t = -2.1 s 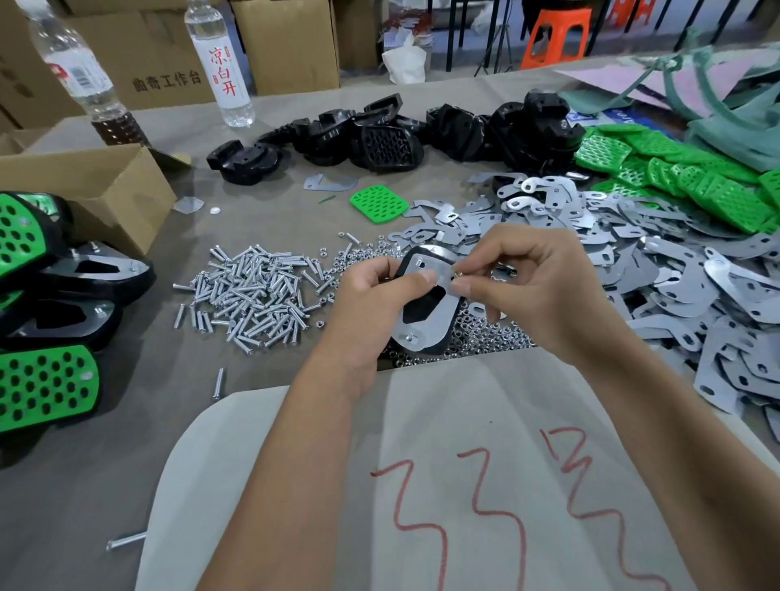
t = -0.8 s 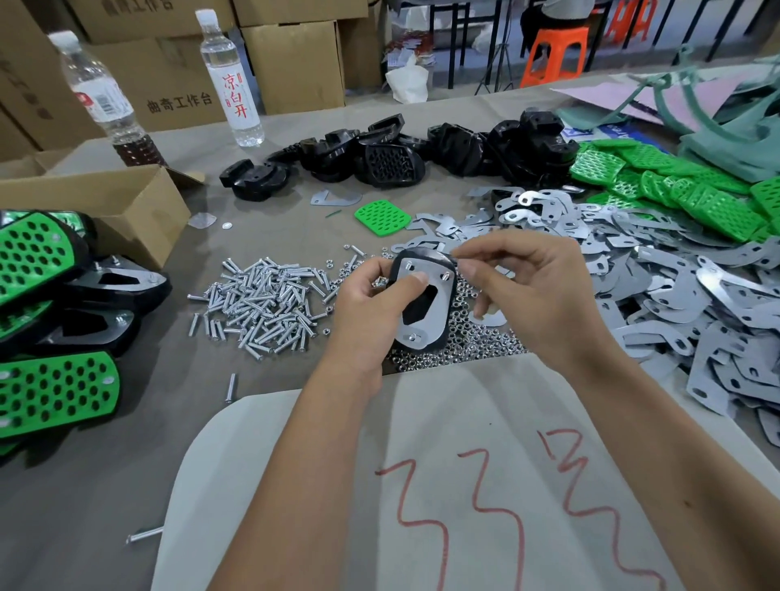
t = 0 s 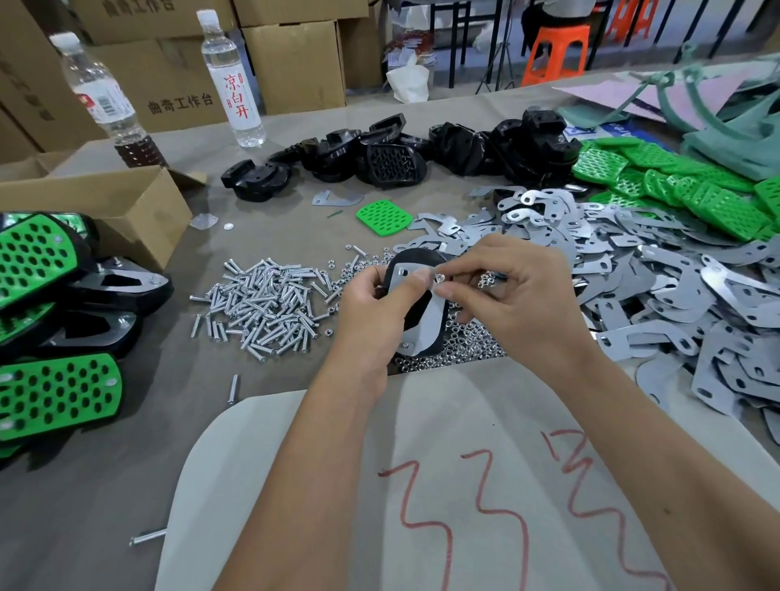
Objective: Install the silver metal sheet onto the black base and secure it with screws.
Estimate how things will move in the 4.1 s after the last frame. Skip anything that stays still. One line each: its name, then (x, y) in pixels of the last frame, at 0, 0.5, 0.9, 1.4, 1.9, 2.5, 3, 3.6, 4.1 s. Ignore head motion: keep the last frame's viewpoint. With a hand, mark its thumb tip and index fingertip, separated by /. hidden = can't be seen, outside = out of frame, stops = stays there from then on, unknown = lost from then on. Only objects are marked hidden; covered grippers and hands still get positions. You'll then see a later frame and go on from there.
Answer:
black base with silver metal plate: (417, 305) (417, 305) (411, 300) (401, 262) (385, 289) (412, 309) (411, 312) (409, 304) (411, 313)
small steel nut: hidden hidden hidden hidden (444, 275) (435, 283) (431, 284) (426, 276) (427, 283)
left hand: (424, 272)/(415, 281) (424, 274)/(415, 282) (413, 270)/(405, 282) (399, 281)/(405, 252) (394, 266)/(372, 270) (429, 293)/(413, 281) (428, 290)/(406, 287) (424, 284)/(407, 276) (421, 290)/(415, 285)
right hand: (439, 282)/(438, 272) (436, 284)/(437, 266) (437, 277)/(452, 293) (421, 333)/(424, 317) (445, 284)/(447, 277) (438, 287)/(439, 280) (435, 291)/(434, 279) (435, 278)/(429, 270) (434, 287)/(434, 282)

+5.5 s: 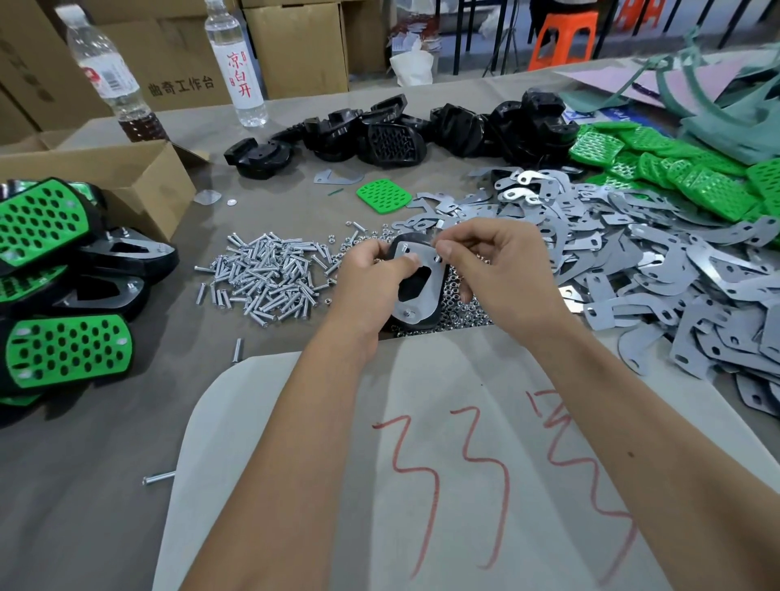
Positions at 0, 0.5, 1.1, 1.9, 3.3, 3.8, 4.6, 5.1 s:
black base with silver metal plate: (416, 281) (412, 278) (414, 280) (412, 283) (411, 276) (414, 283) (415, 280) (400, 272)
left hand: (414, 260)/(412, 263) (410, 258)/(410, 257) (412, 258)/(411, 258) (414, 260)/(415, 259) (409, 256)/(411, 254) (414, 259)/(411, 260) (414, 257)/(416, 255) (397, 251)/(395, 252)
right hand: (444, 246)/(438, 248) (439, 253)/(438, 248) (433, 260)/(439, 254) (438, 262)/(433, 255) (438, 257)/(430, 247) (448, 263)/(432, 253) (432, 259)/(443, 243) (480, 205)/(459, 276)

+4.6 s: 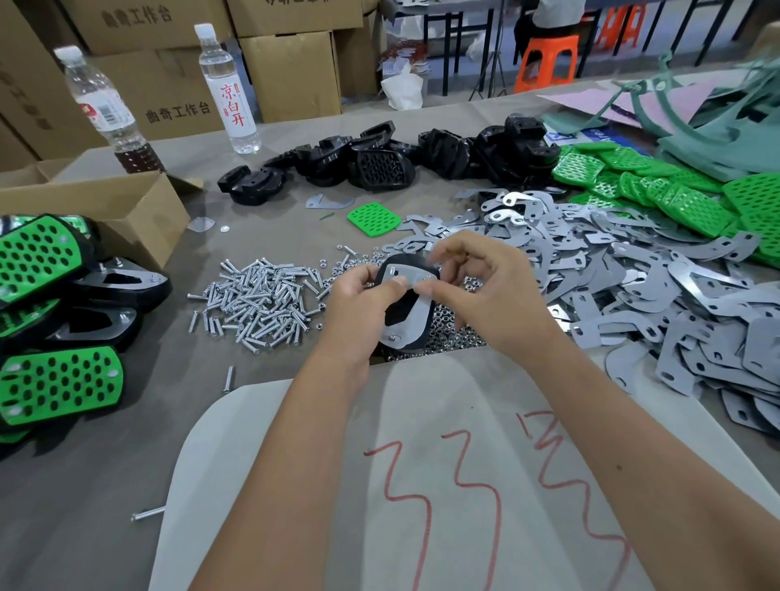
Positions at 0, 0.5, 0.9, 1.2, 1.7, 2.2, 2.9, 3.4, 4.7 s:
black base with silver metal plate: (405, 303) (390, 296) (386, 293) (387, 293) (392, 296) (400, 304) (404, 305) (417, 285) (371, 283)
left hand: (403, 281)/(404, 279) (386, 276)/(385, 277) (383, 275)/(379, 278) (383, 275)/(375, 282) (387, 275)/(379, 283) (408, 279)/(387, 287) (409, 278)/(383, 292) (425, 263)/(399, 280) (361, 271)/(365, 270)
right hand: (420, 284)/(430, 268) (463, 232)/(447, 299) (473, 224)/(464, 298) (468, 228)/(458, 301) (435, 257)/(423, 256) (422, 281)/(428, 282) (421, 277)/(429, 284) (439, 248)/(446, 267) (422, 301)/(434, 309)

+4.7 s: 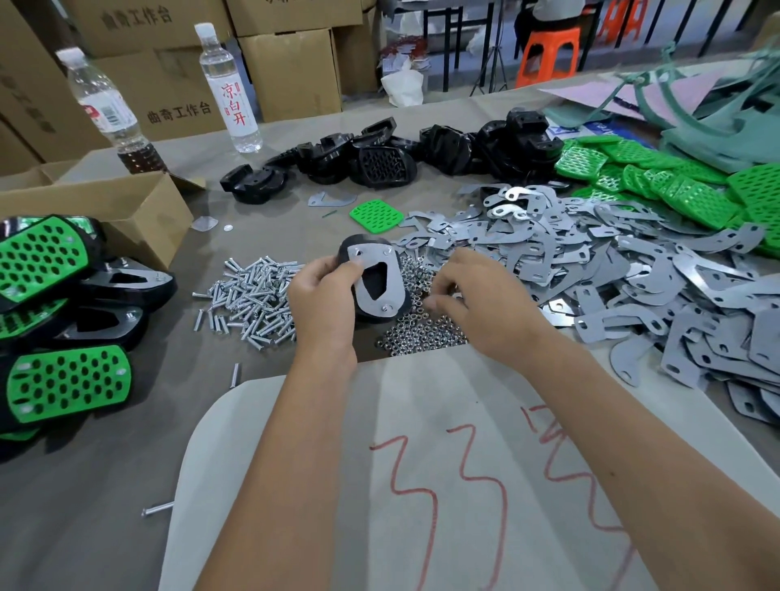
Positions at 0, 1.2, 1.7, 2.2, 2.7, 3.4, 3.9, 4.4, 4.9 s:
black base with silver metal plate: (374, 279) (409, 313) (408, 315) (408, 316) (401, 313) (404, 308) (403, 302) (407, 313) (411, 314)
left hand: (364, 267)/(368, 267) (411, 284)/(411, 277) (404, 286)/(409, 280) (412, 293)/(411, 282) (400, 281)/(408, 284) (399, 277)/(404, 277) (394, 274)/(395, 275) (402, 276)/(406, 284) (406, 281)/(415, 285)
right hand: (425, 296)/(437, 304) (421, 280)/(419, 271) (425, 281)/(417, 271) (421, 286)/(427, 280) (414, 287)/(413, 273) (438, 241)/(413, 264) (454, 230)/(420, 260) (420, 277)/(431, 272) (425, 279)/(423, 280)

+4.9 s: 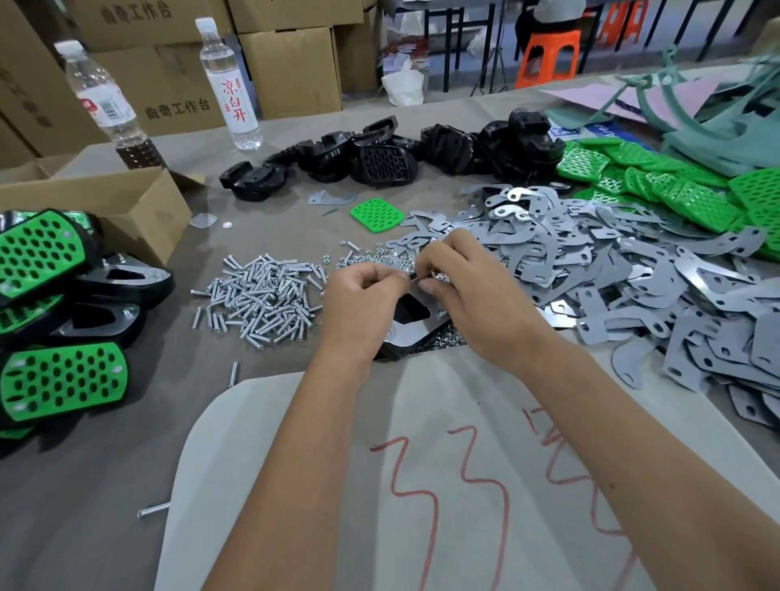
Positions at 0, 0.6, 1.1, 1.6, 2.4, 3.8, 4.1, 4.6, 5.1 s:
black base with silver metal plate: (412, 314) (441, 306) (453, 245) (352, 246) (386, 266) (398, 269) (396, 269) (382, 266) (386, 268)
left hand: (408, 281)/(416, 285) (435, 296)/(418, 276) (465, 281)/(435, 233) (369, 263)/(353, 245) (406, 287)/(388, 260) (411, 289)/(405, 266) (411, 290)/(402, 266) (398, 283)/(388, 263) (402, 283)/(387, 262)
right hand: (427, 278)/(424, 279) (441, 254)/(448, 265) (471, 221)/(466, 242) (436, 328)/(433, 314) (433, 273)/(433, 259) (420, 287)/(422, 273) (421, 283)/(421, 279) (454, 241)/(442, 282) (468, 230)/(437, 244)

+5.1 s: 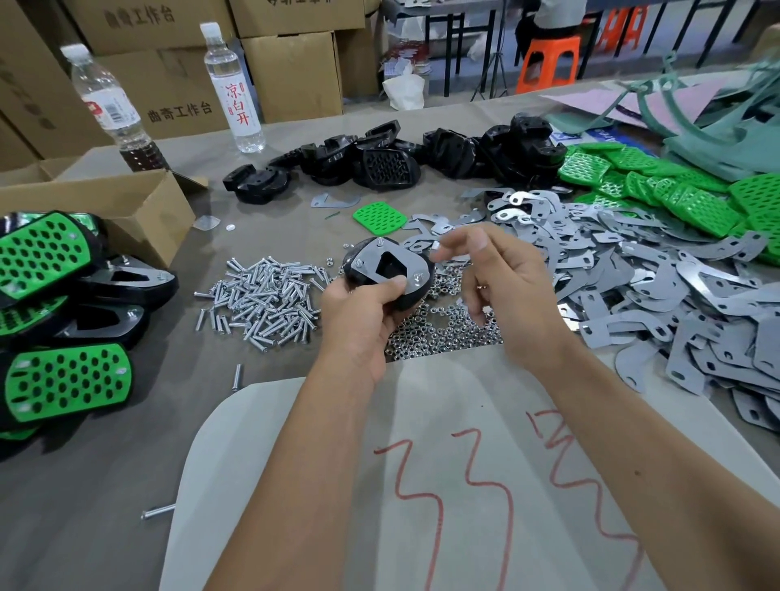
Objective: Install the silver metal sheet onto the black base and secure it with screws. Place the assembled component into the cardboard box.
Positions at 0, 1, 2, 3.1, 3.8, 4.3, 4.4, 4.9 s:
black base with silver metal plate: (389, 271) (390, 271) (403, 265) (42, 341) (80, 360) (80, 360) hidden hidden
black honeycomb plastic base: (386, 168) (386, 168) (386, 168) (386, 168) (374, 167) (412, 168) (430, 192) (545, 235)
left hand: (405, 285)/(391, 265) (420, 285)/(391, 265) (436, 279)/(402, 257) (51, 357)/(14, 321) (361, 225)/(364, 214) (365, 173)/(375, 195) (406, 168)/(421, 189) (542, 208)/(531, 203)
right hand: (472, 233)/(441, 248) (435, 290)/(423, 256) (452, 271)/(450, 239) (77, 341)/(80, 338) (390, 192)/(380, 167) (430, 170)/(421, 165) (450, 202)/(424, 188) (585, 198)/(573, 150)

